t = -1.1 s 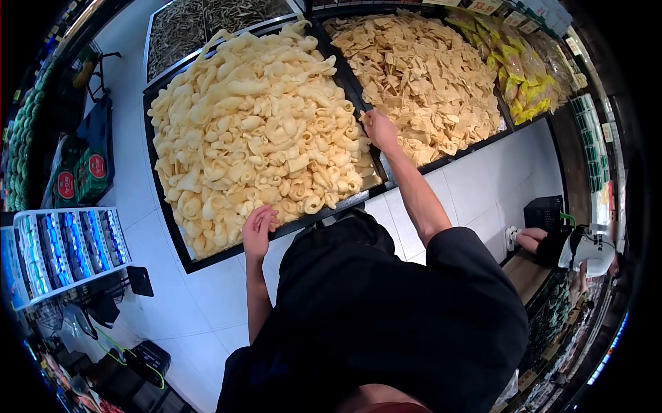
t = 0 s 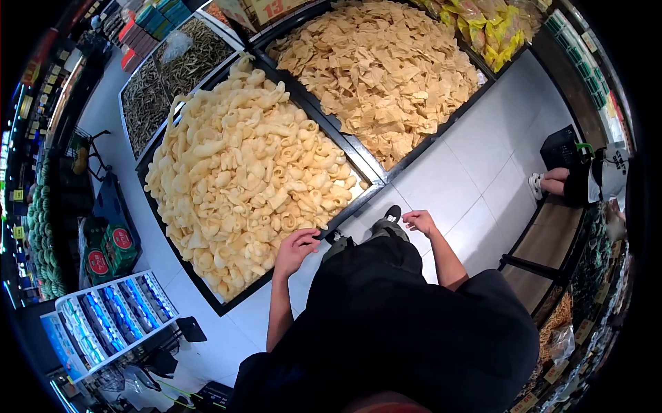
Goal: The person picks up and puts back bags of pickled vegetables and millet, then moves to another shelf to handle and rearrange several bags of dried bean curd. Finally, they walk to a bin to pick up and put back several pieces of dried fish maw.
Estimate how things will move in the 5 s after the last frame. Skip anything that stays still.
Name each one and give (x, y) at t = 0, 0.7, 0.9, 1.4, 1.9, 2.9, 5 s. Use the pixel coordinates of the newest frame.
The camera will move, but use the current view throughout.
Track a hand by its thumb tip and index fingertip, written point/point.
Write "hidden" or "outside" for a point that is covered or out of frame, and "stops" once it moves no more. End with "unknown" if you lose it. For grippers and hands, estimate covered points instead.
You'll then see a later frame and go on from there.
left hand: (314, 246)/(314, 233) (418, 208)/(416, 202) (398, 226)/(402, 220) (465, 153)/(464, 155) (533, 96)/(533, 99) (527, 83)/(524, 85) (511, 13)/(512, 14)
right hand: (405, 220)/(403, 219) (479, 218)/(476, 224) (489, 214)/(484, 215) (536, 182)/(532, 182) (532, 181)/(528, 182) (560, 110)/(559, 110) (516, 4)/(516, 6)

